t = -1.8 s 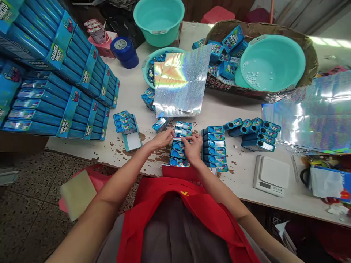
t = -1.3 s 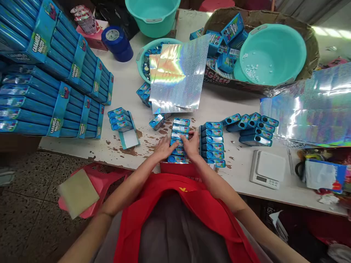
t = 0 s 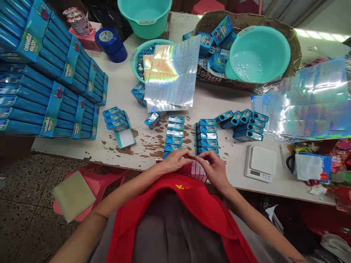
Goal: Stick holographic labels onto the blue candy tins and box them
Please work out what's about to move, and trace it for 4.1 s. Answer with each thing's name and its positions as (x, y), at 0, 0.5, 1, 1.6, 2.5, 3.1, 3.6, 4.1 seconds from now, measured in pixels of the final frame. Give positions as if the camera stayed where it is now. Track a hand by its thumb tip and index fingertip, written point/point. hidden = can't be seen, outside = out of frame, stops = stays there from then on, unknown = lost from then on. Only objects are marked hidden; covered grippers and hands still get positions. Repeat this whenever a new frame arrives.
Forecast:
small holographic label sheet: (189, 169) (189, 169) (189, 169) (186, 167) (180, 168) (180, 168) (180, 168) (183, 171)
holographic label strip: (191, 157) (170, 140) (174, 140) stops
holographic label strip: hidden hidden hidden hidden (179, 155) (173, 150) stops
left hand: (190, 158)/(191, 158) (163, 138)/(166, 137) (170, 143)/(168, 141) (185, 157)/(183, 159) (175, 155)/(176, 158) (157, 148)/(159, 145) (172, 159)/(170, 153) (180, 166)/(178, 164)
right hand: (197, 157)/(199, 158) (175, 139)/(177, 141) (177, 139)/(183, 137) (192, 166)/(187, 160) (183, 153)/(185, 155) (176, 147)/(181, 148) (186, 147)/(187, 145) (186, 166)/(183, 164)

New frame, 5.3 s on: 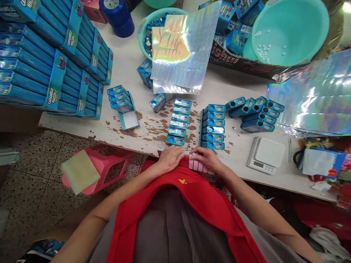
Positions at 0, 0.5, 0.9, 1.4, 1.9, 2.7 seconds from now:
small holographic label sheet: (188, 162) (185, 162) (185, 160) (185, 158) (179, 157) (179, 157)
holographic label strip: hidden hidden hidden hidden (180, 145) (172, 142)
left hand: (184, 154)/(181, 157) (182, 154)/(180, 159) (181, 153)/(180, 158) (179, 151)/(178, 154) (162, 144)/(164, 141) (165, 140)/(164, 146)
right hand: (189, 156)/(188, 155) (189, 159)/(183, 156) (185, 159)/(183, 155) (188, 163)/(188, 166) (186, 144)/(191, 146) (177, 140)/(181, 143)

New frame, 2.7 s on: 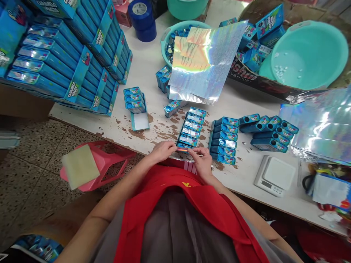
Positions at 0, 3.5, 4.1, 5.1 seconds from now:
display box of blue candy tins: (224, 140) (224, 140) (213, 123) (213, 123)
small holographic label sheet: (184, 164) (184, 164) (186, 163) (191, 160)
right hand: (189, 148)/(191, 152) (237, 124)/(235, 123) (216, 125)/(214, 125) (198, 156)/(196, 151)

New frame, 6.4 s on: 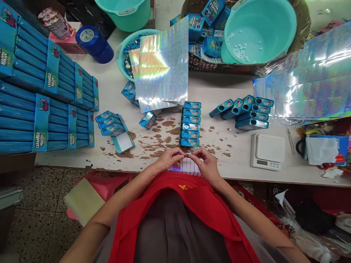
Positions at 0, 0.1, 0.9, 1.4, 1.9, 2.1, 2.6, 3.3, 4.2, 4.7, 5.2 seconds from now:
holographic label strip: (187, 155) (185, 151) (189, 143) stops
holographic label strip: hidden hidden hidden hidden hidden (182, 154) (188, 137) stops
holographic label strip: hidden hidden hidden hidden hidden hidden hidden hidden hidden (184, 141) (189, 126)
left hand: (184, 156)/(183, 158) (183, 152)/(183, 154) (186, 153)/(181, 144) (175, 154)/(175, 159) (175, 153)/(176, 157) (179, 152)/(181, 149) (182, 137)/(183, 137) (181, 147)/(179, 144) (173, 152)/(174, 155) (181, 143)/(181, 148) (179, 128)/(181, 126)
right hand: (190, 154)/(192, 156) (190, 150)/(191, 152) (194, 141)/(201, 140) (181, 158)/(179, 154) (182, 162)/(183, 165) (186, 156)/(190, 159) (191, 135)/(193, 137) (197, 133)/(201, 132) (179, 161)/(179, 163) (187, 141)/(191, 144) unknown

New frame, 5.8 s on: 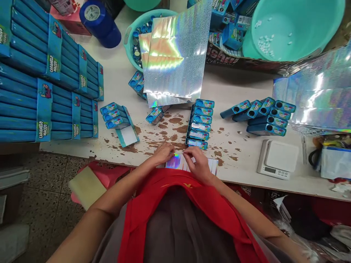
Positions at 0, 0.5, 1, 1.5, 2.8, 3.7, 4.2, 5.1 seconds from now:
holographic label strip: hidden hidden hidden (178, 156) (192, 134) (202, 122) (199, 117) (201, 124)
left hand: (174, 154)/(174, 153) (174, 152)/(174, 156) (175, 153)/(174, 157) (176, 152)/(173, 156) (188, 135)/(187, 140) (198, 122)/(196, 125) (191, 116)/(193, 115) (172, 156)/(173, 154)
right hand: (188, 152)/(185, 152) (179, 159)/(175, 156) (179, 157)/(177, 155) (180, 161)/(177, 159) (197, 134)/(199, 137) (206, 122)/(210, 125) (204, 117)/(207, 118) (199, 144)/(200, 135)

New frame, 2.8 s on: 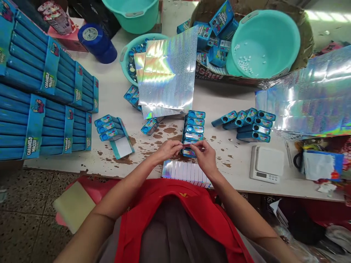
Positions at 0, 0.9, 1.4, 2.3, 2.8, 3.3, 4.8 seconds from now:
small holographic label sheet: (186, 173) (186, 173) (186, 173) (186, 173) (182, 173) (178, 174) (179, 172)
holographic label strip: (187, 145) (195, 132) (192, 127) (195, 133) stops
holographic label strip: hidden hidden hidden hidden hidden (172, 166) (196, 126)
left hand: (183, 146)/(182, 150) (192, 133)/(190, 135) (185, 127)/(187, 125) (169, 166)/(169, 164) (167, 161)/(167, 164) (167, 155)/(169, 158) (165, 164)/(167, 164)
right hand: (191, 144)/(194, 147) (200, 132)/(203, 135) (197, 127)/(200, 127) (194, 154)/(194, 146) (171, 169)/(167, 166) (176, 167)/(178, 170) (184, 155)/(182, 154)

